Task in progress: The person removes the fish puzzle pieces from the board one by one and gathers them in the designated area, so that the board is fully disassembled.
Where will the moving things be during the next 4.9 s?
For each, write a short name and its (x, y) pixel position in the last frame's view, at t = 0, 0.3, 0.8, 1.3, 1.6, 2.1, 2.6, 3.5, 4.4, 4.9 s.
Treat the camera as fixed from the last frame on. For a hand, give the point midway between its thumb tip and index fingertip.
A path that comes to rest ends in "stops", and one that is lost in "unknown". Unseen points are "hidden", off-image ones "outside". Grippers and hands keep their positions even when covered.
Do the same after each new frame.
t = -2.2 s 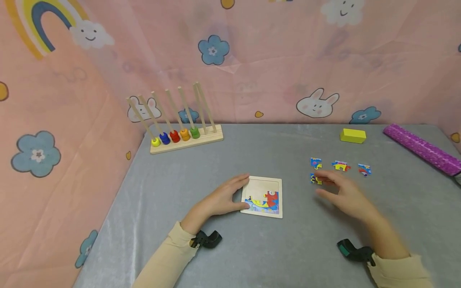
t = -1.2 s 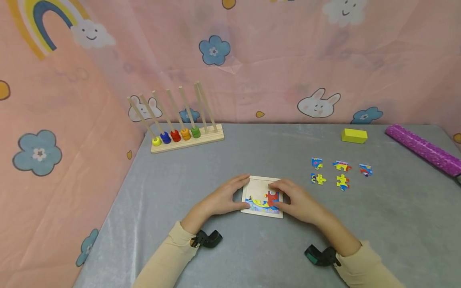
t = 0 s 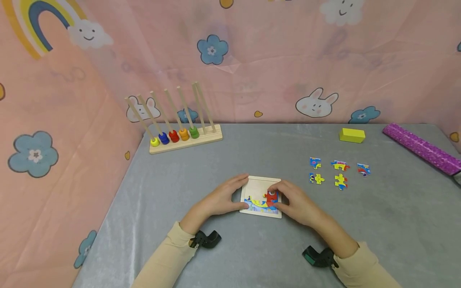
red fish puzzle piece: (271, 197) (271, 197) (271, 196) (277, 191) (299, 187) (350, 183) (363, 187) stops
right hand: (276, 198) (277, 198) (276, 196) (282, 191) (304, 186) (354, 182) (367, 184) (369, 180) (282, 197) (258, 199)

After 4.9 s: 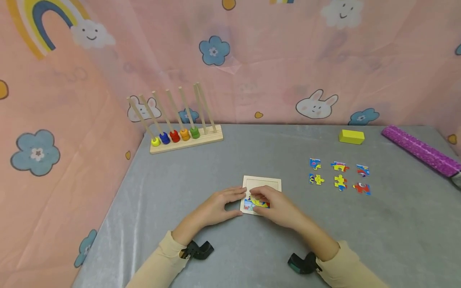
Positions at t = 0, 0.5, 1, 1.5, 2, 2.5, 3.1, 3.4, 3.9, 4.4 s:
blue corner puzzle piece with yellow and black tip: (249, 203) (249, 203) (249, 203) (249, 203) (250, 202) (276, 196) (315, 197) stops
right hand: (258, 199) (256, 201) (256, 203) (255, 203) (256, 201) (283, 195) (317, 195) (320, 196) (323, 197) (318, 195)

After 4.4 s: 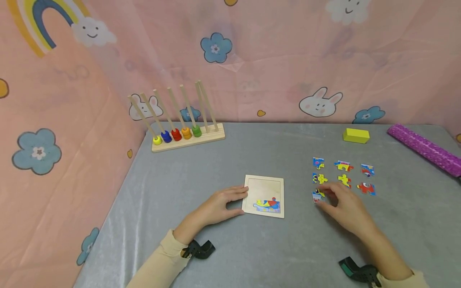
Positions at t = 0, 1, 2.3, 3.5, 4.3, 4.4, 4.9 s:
yellow and blue edge puzzle piece: (262, 206) (262, 206) (262, 206) (320, 197) (345, 201) stops
right hand: (320, 195) (268, 206) (267, 207) (324, 197) (349, 201) stops

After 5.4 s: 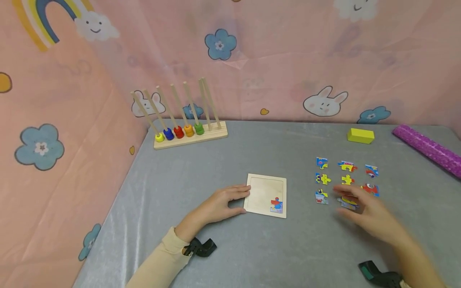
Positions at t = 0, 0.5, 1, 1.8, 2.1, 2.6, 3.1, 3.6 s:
red and blue corner puzzle piece: (277, 206) (277, 206) (277, 206) (277, 206) (276, 206) (275, 206) (276, 206) (295, 204)
right hand: (339, 198) (303, 201) (282, 203) (281, 206) (282, 206) (281, 206) (282, 206) (300, 203)

